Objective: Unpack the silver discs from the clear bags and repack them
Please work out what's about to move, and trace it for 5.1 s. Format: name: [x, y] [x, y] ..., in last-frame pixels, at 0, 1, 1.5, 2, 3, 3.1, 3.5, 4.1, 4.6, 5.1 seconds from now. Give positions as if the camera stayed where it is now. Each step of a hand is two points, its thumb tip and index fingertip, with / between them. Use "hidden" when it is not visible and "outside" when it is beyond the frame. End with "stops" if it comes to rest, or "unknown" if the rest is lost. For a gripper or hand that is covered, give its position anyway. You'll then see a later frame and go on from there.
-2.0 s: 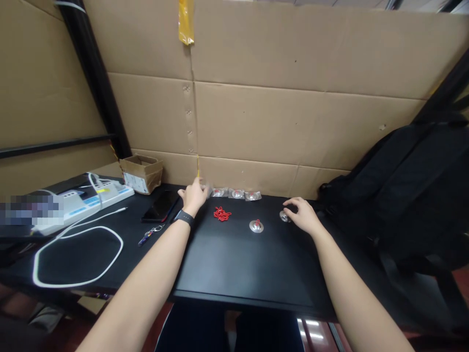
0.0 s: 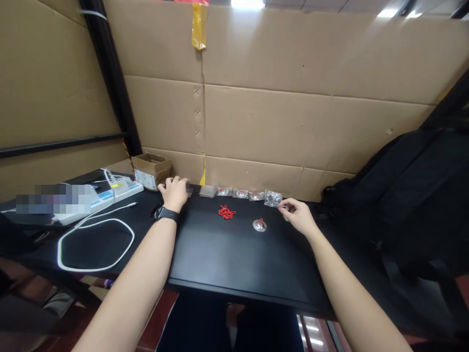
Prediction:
silver disc with red handle: [259, 225] [259, 225] [259, 225] [259, 225] [273, 223] [270, 227] [261, 236] stops
small clear plastic bag: [273, 198] [269, 203] [267, 207] [254, 210] stops
left hand: [184, 191]/[190, 185] [208, 197]/[213, 192] [206, 189]/[207, 179] [251, 223]/[257, 214] [222, 201]/[227, 198] [222, 203]/[225, 201] [243, 219]/[245, 219] [227, 207]/[228, 206] [233, 211]/[232, 212] [229, 210]/[228, 213]
right hand: [280, 207]/[280, 208] [281, 209]/[280, 208] [275, 212]/[272, 211] [274, 217]/[269, 212] [275, 219]/[277, 222] [272, 223]/[274, 225] [263, 226]/[264, 230] [287, 220]/[284, 211] stops

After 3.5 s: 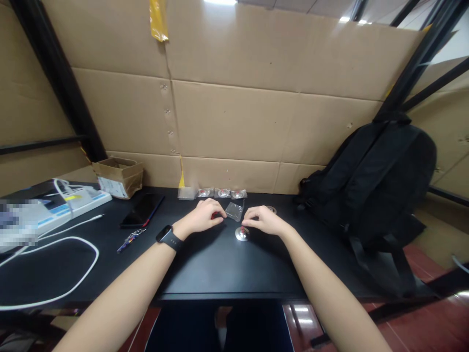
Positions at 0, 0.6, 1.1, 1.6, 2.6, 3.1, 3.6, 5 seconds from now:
silver disc: [272, 209] [272, 209] [270, 209] [269, 207] [262, 200] [233, 206] [234, 206] [233, 210]
left hand: [223, 219]/[226, 218] [208, 208]/[209, 207] [214, 212]/[213, 213] [210, 211]/[209, 215] [222, 205]/[221, 207] [233, 207]/[234, 207] [232, 208]/[234, 209] [235, 212]/[235, 211]
right hand: [243, 224]/[245, 228] [268, 215]/[265, 207] [269, 214]/[267, 207] [267, 212]/[265, 206] [261, 208]/[261, 197] [235, 217]/[236, 200] [233, 217]/[235, 202] [232, 221]/[234, 204]

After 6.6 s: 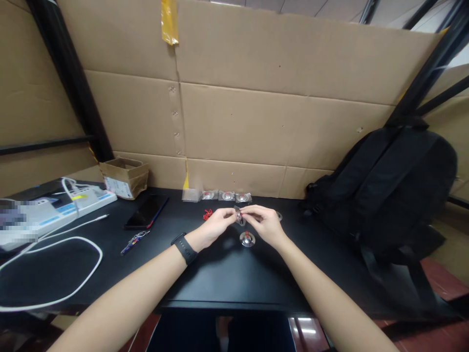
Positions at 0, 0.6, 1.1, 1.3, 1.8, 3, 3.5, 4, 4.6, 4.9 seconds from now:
silver disc with red handle: [247, 240] [247, 240] [247, 240] [247, 240] [243, 241] [241, 213] [242, 213] [269, 201] [265, 222] [261, 224]
silver disc: [240, 216] [239, 221] [243, 222] [249, 221] [262, 235] [244, 213] [244, 213] [271, 201] [266, 221] [263, 223]
small red plastic handle: [241, 215] [242, 215] [242, 216] [252, 216] [264, 230] [248, 212] [249, 213] [276, 201] [267, 221] [264, 223]
left hand: [242, 215]/[243, 219] [242, 214]/[244, 211] [243, 219]/[243, 221] [244, 217]/[246, 213] [246, 237]/[245, 241] [240, 211]/[240, 213] [242, 211]/[241, 212] [253, 233]/[256, 225] [252, 243]/[252, 233] [252, 243]/[253, 235]
right hand: [244, 216]/[240, 214] [244, 219]/[242, 218] [244, 220]/[241, 218] [254, 217]/[253, 219] [265, 234]/[262, 232] [248, 211]/[247, 212] [243, 222]/[243, 206] [269, 207]/[269, 197] [262, 232]/[261, 226] [258, 232]/[259, 226]

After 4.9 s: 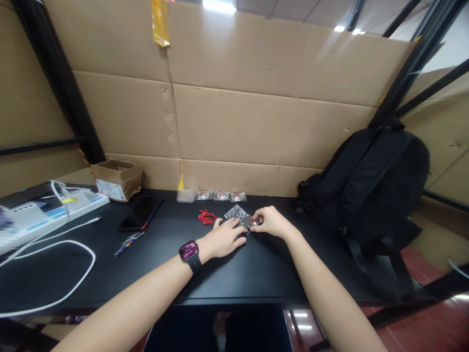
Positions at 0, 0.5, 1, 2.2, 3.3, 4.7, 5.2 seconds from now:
silver disc with red handle: [255, 221] [247, 224] [240, 217] [234, 216] [242, 223] [240, 221] [239, 216]
silver disc: [257, 220] [248, 223] [242, 216] [236, 215] [243, 223] [242, 221] [241, 216]
left hand: [246, 239]/[248, 232] [245, 240]/[249, 233] [234, 238]/[241, 231] [227, 242]/[236, 238] [233, 226]/[232, 226] [234, 219]/[237, 218] [233, 224]/[236, 219]
right hand: [252, 229]/[253, 223] [251, 228]/[250, 225] [244, 225]/[247, 218] [235, 217]/[238, 209] [257, 219]/[247, 217] [250, 223]/[241, 210] [242, 219]/[238, 217]

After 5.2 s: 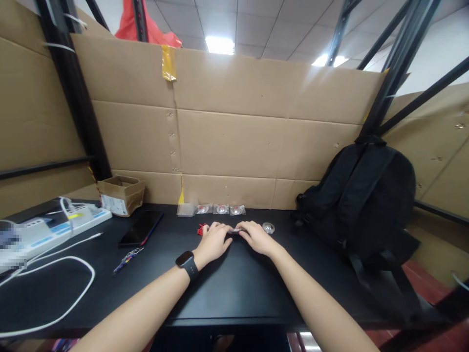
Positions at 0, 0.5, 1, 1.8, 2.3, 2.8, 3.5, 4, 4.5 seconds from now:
silver disc with red handle: [238, 230] [236, 225] [253, 210] stops
silver disc: [239, 229] [238, 224] [255, 210] stops
silver disc: [268, 228] [268, 228] [268, 228] [268, 228] [267, 226] [259, 220] [232, 225] stops
small clear plastic bag: [235, 231] [236, 225] [254, 210] stops
left hand: [232, 238]/[235, 233] [230, 230]/[231, 229] [194, 213]/[197, 211] [199, 217]/[200, 215] [214, 226]/[214, 229] [223, 223]/[223, 223] [234, 227]/[228, 227] [235, 232]/[233, 226] [236, 228]/[236, 228]
right hand: [241, 233]/[236, 231] [240, 229]/[239, 224] [257, 212]/[261, 214] [265, 228]/[263, 219] [269, 232]/[266, 222] [261, 228]/[259, 217] [235, 236]/[236, 220] stops

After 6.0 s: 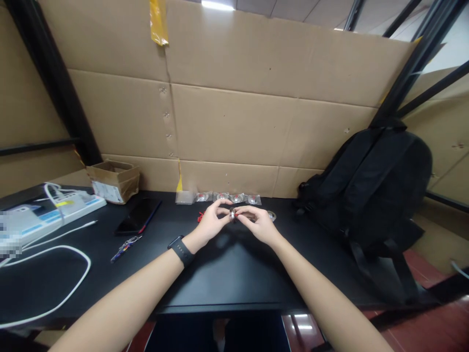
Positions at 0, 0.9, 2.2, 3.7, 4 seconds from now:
silver disc: [233, 215] [239, 222] [251, 219] stops
small clear plastic bag: hidden hidden [190, 190] [230, 210] [233, 214]
small red plastic handle: [237, 215] [241, 221] [253, 217] stops
left hand: [236, 216]/[233, 205] [236, 219]/[238, 216] [194, 189]/[195, 191] [227, 222]/[227, 219] [229, 228]/[227, 228]
right hand: [239, 218]/[236, 215] [246, 216]/[243, 217] [270, 216]/[266, 208] [264, 216]/[263, 210] [265, 216]/[264, 211]

